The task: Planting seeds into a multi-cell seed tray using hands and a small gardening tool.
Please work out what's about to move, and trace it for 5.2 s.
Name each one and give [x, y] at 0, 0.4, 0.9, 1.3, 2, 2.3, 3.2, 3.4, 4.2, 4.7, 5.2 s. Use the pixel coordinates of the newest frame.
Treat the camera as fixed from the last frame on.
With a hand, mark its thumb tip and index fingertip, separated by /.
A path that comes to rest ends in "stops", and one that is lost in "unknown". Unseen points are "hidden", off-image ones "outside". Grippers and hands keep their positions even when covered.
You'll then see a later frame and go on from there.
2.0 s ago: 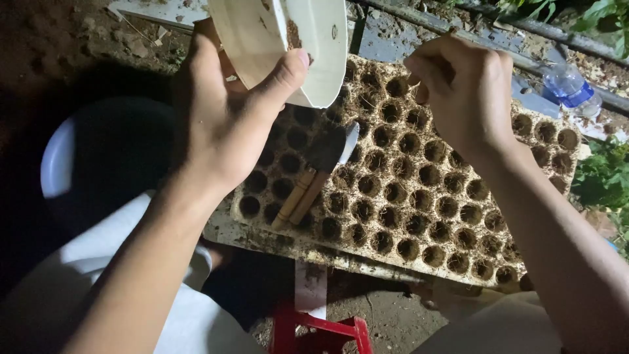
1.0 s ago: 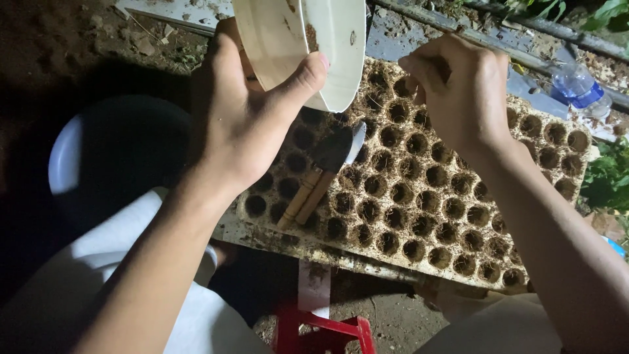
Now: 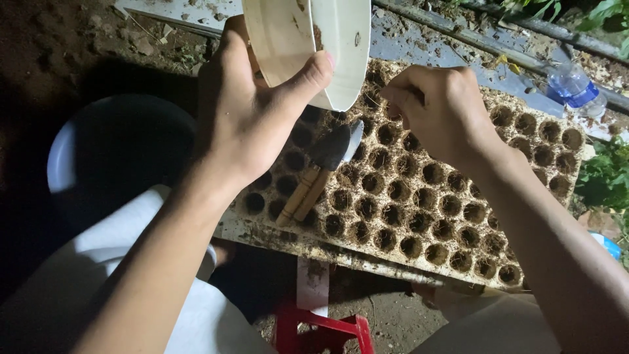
white plastic seed bowl: [310, 45] [312, 43] [310, 45] [304, 45] [292, 41] [293, 40] [443, 169] [439, 173] [369, 95] [316, 64] [311, 70]
pair of small wooden-handled trowels: [322, 169] [322, 169] [322, 169] [322, 169] [336, 178] [461, 198] [479, 226] stops
left hand: [324, 63]/[285, 27] [326, 60]/[289, 27] [325, 58]/[287, 17] [320, 55]/[284, 22] [310, 55]/[271, 14] [311, 51]/[277, 14] [441, 240]/[429, 211] [445, 241]/[415, 164] [366, 143]/[346, 83] [311, 78]/[259, 53] [310, 81]/[270, 57]
right hand: [385, 88]/[389, 102] [381, 103]/[386, 111] [367, 145]/[371, 151] [367, 142]/[370, 154] [344, 205]/[315, 196] [470, 226]/[438, 203] [407, 200]/[430, 175] [409, 188]/[420, 184] [423, 135]/[423, 138] [371, 164]/[376, 170] [370, 166]/[375, 170]

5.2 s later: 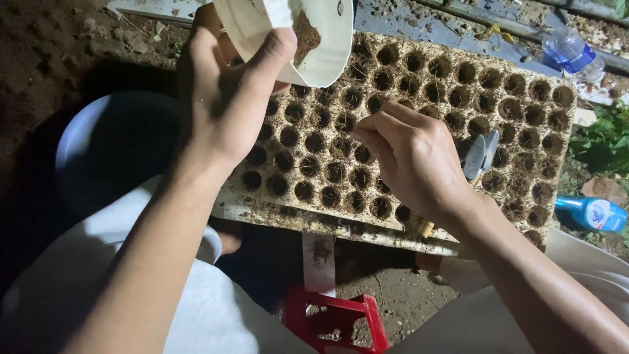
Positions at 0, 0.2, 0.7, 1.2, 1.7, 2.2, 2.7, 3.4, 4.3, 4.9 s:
white plastic seed bowl: [288, 33] [286, 33] [296, 36] [293, 37] [294, 37] [295, 38] [297, 37] [294, 34] [261, 22] [257, 23]
left hand: [285, 40]/[250, 27] [283, 37]/[254, 27] [296, 46]/[260, 27] [296, 40]/[266, 34] [294, 42]/[262, 26] [297, 45]/[263, 19] [301, 42]/[271, 17] [293, 38]/[261, 12] [259, 34]/[229, 15] [257, 34]/[234, 11]
right hand: [357, 130]/[362, 135] [356, 140]/[355, 141] [358, 135]/[363, 138] [355, 154]/[356, 160] [357, 157]/[354, 163] [334, 195]/[332, 195] [334, 196]/[333, 195] [356, 166]/[354, 169] [369, 30]/[379, 54] [372, 42]/[382, 40]

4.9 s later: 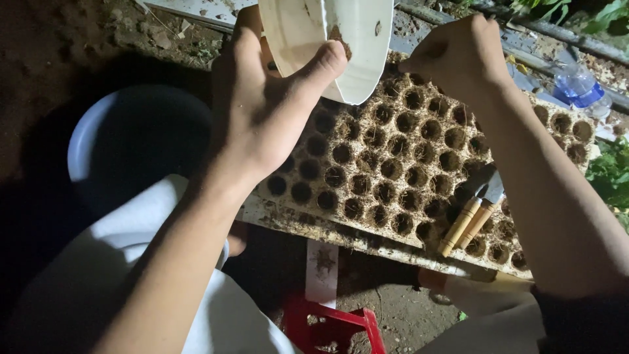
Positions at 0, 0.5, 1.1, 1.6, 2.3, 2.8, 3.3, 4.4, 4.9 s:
white plastic seed bowl: [328, 41] [335, 41] [318, 32] [318, 32] [389, 56] [456, 131] [446, 131] [294, 18] [292, 16]
left hand: [334, 54]/[301, 27] [347, 50]/[314, 34] [328, 35]/[296, 9] [327, 37]/[292, 3] [399, 101]/[358, 56] [450, 198]/[398, 165] [447, 196]/[393, 164] [277, 7]/outside [284, 14]/outside
right hand: [404, 64]/[415, 63] [406, 55]/[417, 61] [389, 41]/[396, 58] [378, 62]/[381, 77] [440, 132]/[455, 137] [429, 176]/[436, 160] [437, 170]/[425, 160] [470, 118]/[460, 128] [395, 84]/[385, 89]

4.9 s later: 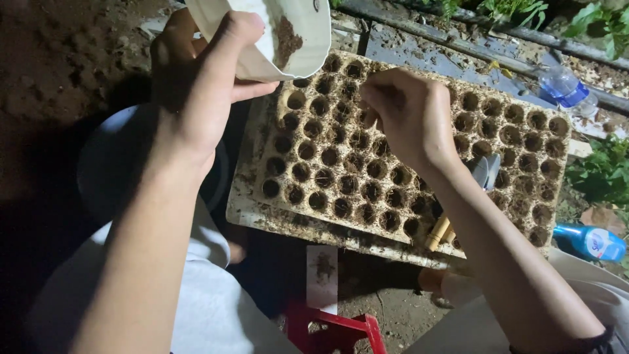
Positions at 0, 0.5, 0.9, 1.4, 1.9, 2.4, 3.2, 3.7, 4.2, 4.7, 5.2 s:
white plastic seed bowl: [263, 29] [278, 33] stops
left hand: [252, 27]/[241, 1] [265, 21]/[251, 2] [265, 18]/outside [263, 20]/outside [264, 23]/outside [265, 25]/[252, 6] [267, 25]/[241, 20] [267, 26]/[237, 23] [269, 25]/[238, 23] [268, 24]/[239, 16] [267, 20]/[247, 13]
right hand: [369, 88]/[361, 92] [362, 84]/[358, 88] [356, 108]/[351, 119] [352, 116]/[347, 117] [351, 119]/[346, 119] [351, 121]/[345, 116] [350, 122]/[346, 116] [348, 122]/[343, 121] [343, 139]/[335, 135] [336, 145]/[329, 136] [338, 146]/[328, 135]

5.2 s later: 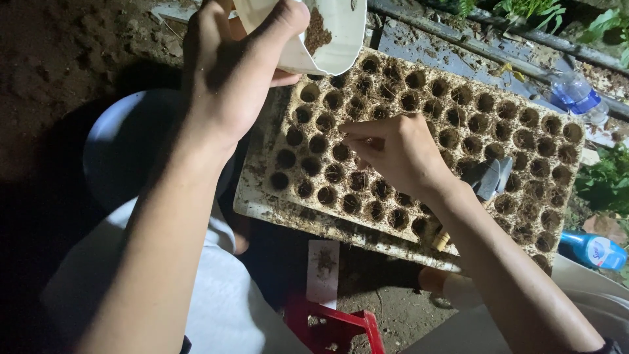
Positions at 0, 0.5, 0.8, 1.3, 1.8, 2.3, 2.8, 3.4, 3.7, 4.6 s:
white plastic seed bowl: [302, 27] [300, 27] [318, 31] [412, 104] [411, 96] [400, 90] [352, 58] [342, 56] [339, 57] [331, 57]
left hand: [297, 8]/[271, 1] [297, 10]/[265, 11] [310, 27]/[284, 16] [410, 158]/[369, 129] [409, 151]/[364, 128] [396, 141]/[358, 115] [351, 86]/[317, 59] [339, 79]/[303, 55] [337, 77]/[300, 51] [330, 74]/[306, 42]
right hand: [351, 142]/[342, 130] [340, 156]/[331, 143] [403, 106]/[415, 128] [418, 151]/[410, 168] [421, 163]/[412, 164] [415, 120]/[415, 126] [350, 201]/[350, 203] [352, 189]/[355, 196] [337, 188]/[334, 185] [310, 188]/[308, 184]

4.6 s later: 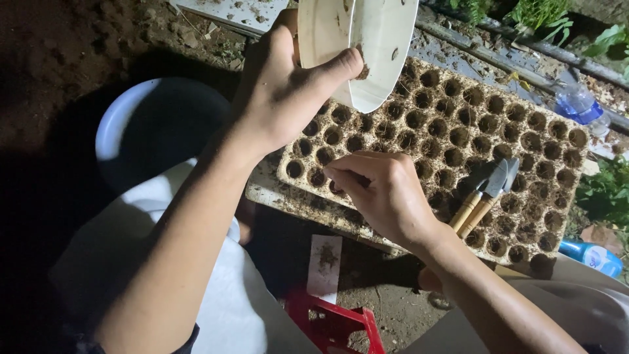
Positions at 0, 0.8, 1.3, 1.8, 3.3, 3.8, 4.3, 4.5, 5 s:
white plastic seed bowl: [358, 46] [358, 45] [354, 43] [354, 43] [344, 32] [342, 23] [331, 17] [377, 31] [481, 147]
left hand: [359, 61]/[333, 32] [356, 64]/[320, 42] [352, 62]/[317, 38] [351, 58]/[321, 36] [344, 43]/[315, 26] [342, 28]/[320, 14] [337, 25]/outside [381, 68]/[359, 38] [447, 135]/[433, 99]
right hand: [327, 173]/[325, 171] [328, 172]/[324, 170] [344, 151]/[337, 147] [348, 142]/[343, 144] [368, 84]/[371, 71] [371, 61]/[370, 51] [413, 52]/[412, 52] [462, 110]/[469, 94] [510, 184]/[525, 163]

